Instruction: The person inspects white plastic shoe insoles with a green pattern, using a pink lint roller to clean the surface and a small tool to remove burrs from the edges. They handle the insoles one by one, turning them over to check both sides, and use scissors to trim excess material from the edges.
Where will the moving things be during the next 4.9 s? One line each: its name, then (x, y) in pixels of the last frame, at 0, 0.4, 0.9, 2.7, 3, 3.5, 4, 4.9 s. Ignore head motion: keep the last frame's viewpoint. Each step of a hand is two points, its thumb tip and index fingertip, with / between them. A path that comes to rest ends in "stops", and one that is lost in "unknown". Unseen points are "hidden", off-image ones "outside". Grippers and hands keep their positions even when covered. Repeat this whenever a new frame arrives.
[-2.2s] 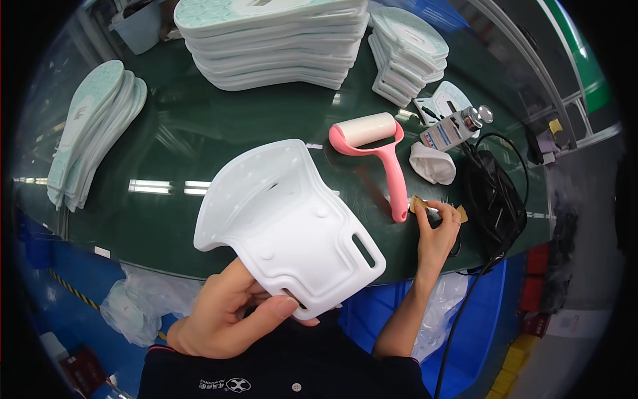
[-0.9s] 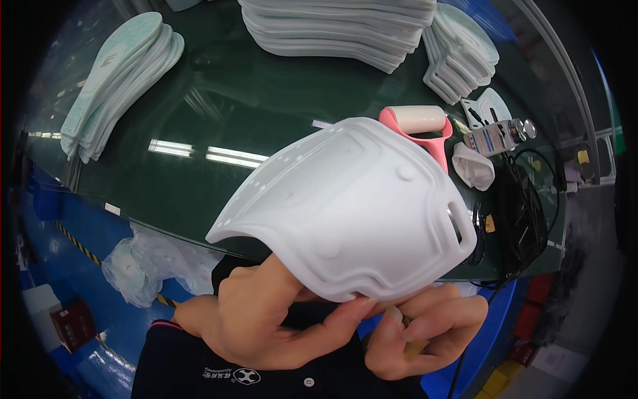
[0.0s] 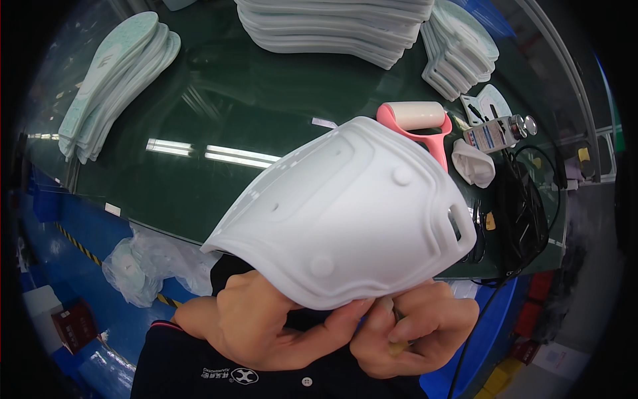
white plastic insole-shaped piece with green pattern: (344, 211) (342, 210) (345, 214) (344, 216) (352, 218) (343, 213) (328, 207) (315, 197)
small blade with tan taped grip: (399, 334) (396, 333) (401, 318) (406, 339) (402, 339) (402, 335) (374, 320) (376, 328)
left hand: (355, 298)/(354, 264) (355, 299)/(355, 263) (360, 301)/(356, 264) (355, 309)/(361, 271) (363, 305)/(362, 268) (355, 302)/(357, 268) (333, 283)/(328, 238) (307, 270)/(265, 194)
right hand: (354, 303)/(396, 325) (351, 302)/(393, 323) (359, 306)/(400, 325) (354, 322)/(407, 323) (353, 311)/(399, 323) (358, 307)/(401, 318) (335, 295)/(372, 294) (330, 309)/(364, 304)

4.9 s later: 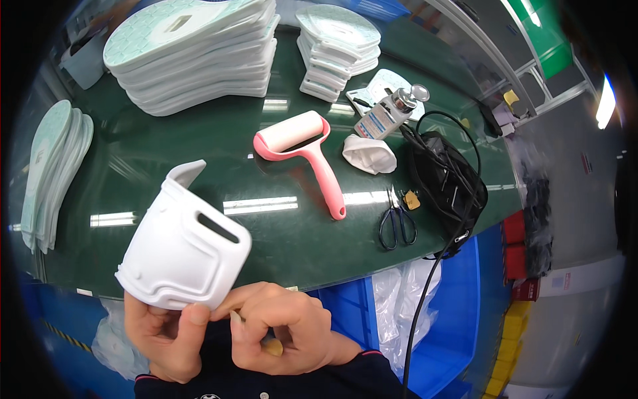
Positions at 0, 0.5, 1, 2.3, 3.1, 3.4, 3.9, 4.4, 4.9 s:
white plastic insole-shaped piece with green pattern: (181, 244) (197, 257) (198, 254) (202, 262) (208, 262) (214, 265) (212, 265) (206, 265) (208, 262)
small blade with tan taped grip: (267, 341) (279, 349) (257, 339) (257, 334) (263, 332) (267, 328) (271, 318) (280, 324) (357, 218)
left hand: (193, 302)/(157, 250) (223, 336)/(185, 283) (230, 328)/(206, 293) (234, 323)/(229, 298) (234, 316)/(237, 295) (233, 315)/(238, 293) (229, 318)/(238, 295) (233, 318)/(240, 296) (217, 329)/(207, 300)
right hand: (224, 330)/(241, 322) (242, 347)/(275, 357) (240, 329)/(261, 344) (233, 330)/(253, 311) (235, 308)/(255, 313) (237, 308)/(259, 312) (237, 316)/(260, 313) (240, 307)/(258, 306) (375, 206)/(377, 199)

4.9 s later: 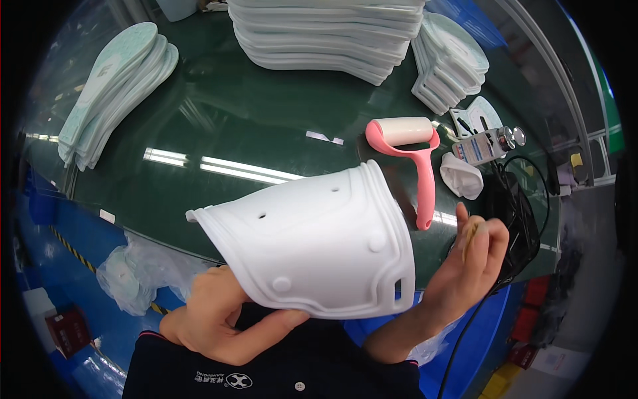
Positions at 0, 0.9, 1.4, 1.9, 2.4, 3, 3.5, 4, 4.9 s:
white plastic insole-shaped piece with green pattern: (319, 239) (327, 251) (316, 246) (315, 202) (320, 255) (304, 281) (297, 277) (278, 254) (248, 249)
pink lint roller: (414, 154) (414, 154) (414, 154) (414, 154) (414, 154) (414, 154) (414, 154) (430, 154) (377, 163)
small blade with tan taped grip: (470, 237) (438, 179) (438, 179) (438, 179) (438, 179) hidden hidden hidden hidden
left hand: (303, 313)/(308, 282) (302, 325)/(309, 293) (288, 311)/(289, 256) (270, 342)/(273, 325) (267, 276)/(256, 242) (261, 307)/(273, 318) (274, 313)/(275, 323) (260, 303)/(263, 298) (239, 312)/(225, 306)
right hand: (483, 230)/(483, 225) (359, 332)/(398, 289) (408, 326)/(359, 263) (377, 191)/(358, 151) (385, 273)/(373, 204) (346, 317)/(421, 253) (351, 316)/(417, 249) (439, 177)/(439, 173) (423, 173)/(410, 184)

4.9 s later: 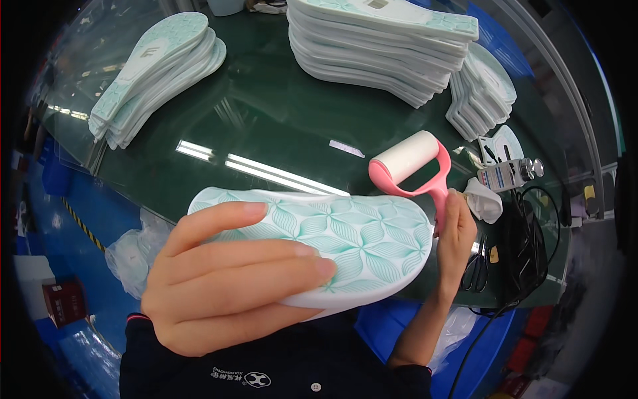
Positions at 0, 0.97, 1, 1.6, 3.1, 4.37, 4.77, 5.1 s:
white plastic insole-shaped piece with green pattern: (324, 244) (359, 257) (361, 256) (357, 250) (349, 274) (332, 256) (347, 254) (359, 252)
small blade with tan taped grip: hidden (461, 204) (463, 205) (461, 319) (463, 245) (457, 226) stops
left hand: (304, 302)/(296, 295) (320, 291)/(330, 282) (321, 293)/(328, 284) (343, 305)/(346, 300) (332, 342)/(309, 329) (318, 232)/(322, 201) (325, 324)/(322, 292) (316, 278)/(319, 267)
right hand: (453, 196)/(440, 204) (465, 205)/(476, 198) (470, 206)/(480, 199) (461, 314)/(466, 289) (470, 231)/(475, 230) (363, 262)/(368, 240) (408, 322)/(398, 296) (429, 297)/(441, 257)

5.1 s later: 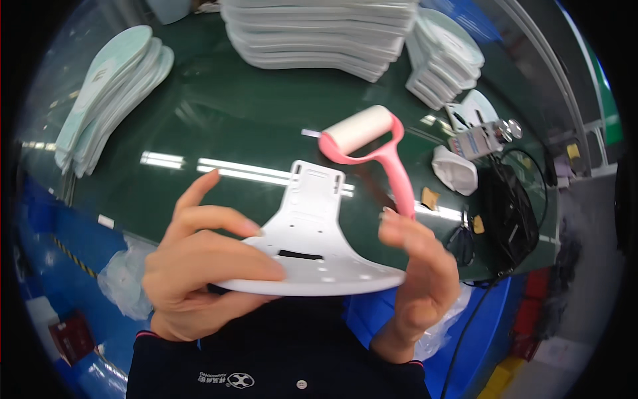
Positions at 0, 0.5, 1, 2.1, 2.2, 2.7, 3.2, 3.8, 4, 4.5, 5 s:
white plastic insole-shaped piece with green pattern: (307, 249) (312, 252) (296, 264) (296, 272) stops
dark-handled scissors: (462, 237) (459, 240) (440, 290) hidden hidden (407, 329) (405, 331) (426, 327) (407, 334) (405, 335) (394, 341)
left hand: (266, 282)/(265, 272) (283, 296)/(277, 286) (278, 333)/(281, 305) (290, 345)/(288, 325) (290, 345)/(288, 325) (291, 346)/(288, 327) (289, 341)/(288, 329) (303, 338)/(309, 327) (308, 339)/(316, 328) (303, 338)/(317, 335) (303, 341)/(323, 338)
right hand: (399, 289)/(407, 242) (459, 254)/(474, 236) (408, 314)/(442, 274) unknown

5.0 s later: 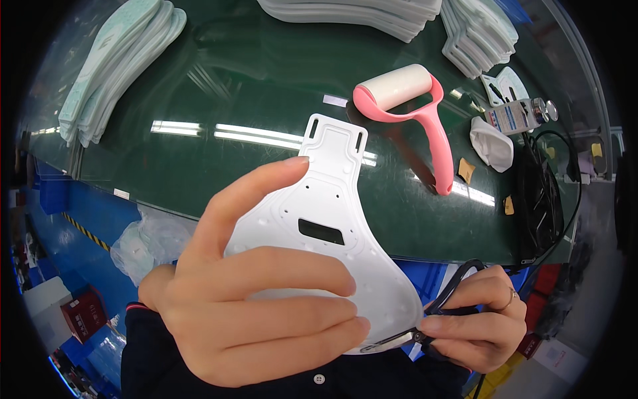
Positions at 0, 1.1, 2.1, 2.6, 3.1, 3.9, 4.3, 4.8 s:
white plastic insole-shaped piece with green pattern: (325, 244) (323, 247) (329, 242) (341, 237) (320, 221) (282, 161) (242, 227) (287, 212)
pink lint roller: (415, 114) (415, 114) (415, 114) (415, 114) (473, 101) (506, 240) (457, 119) (434, 115)
dark-handled scissors: (427, 325) (443, 320) (485, 282) (489, 212) hidden hidden hidden (497, 217)
left hand: (330, 324)/(354, 322) (335, 326)/(350, 315) (331, 322)/(344, 303) (333, 310)/(349, 284) (311, 273)/(323, 248) (262, 206)/(256, 179) (230, 289)/(227, 265) (217, 308)/(195, 281)
right hand: (422, 348)/(428, 323) (436, 342)/(443, 318) (467, 294)/(481, 264) (493, 202)/(507, 182) (490, 119)/(468, 119) (498, 281)/(497, 214) (475, 133)/(458, 139) (409, 199)/(412, 144)

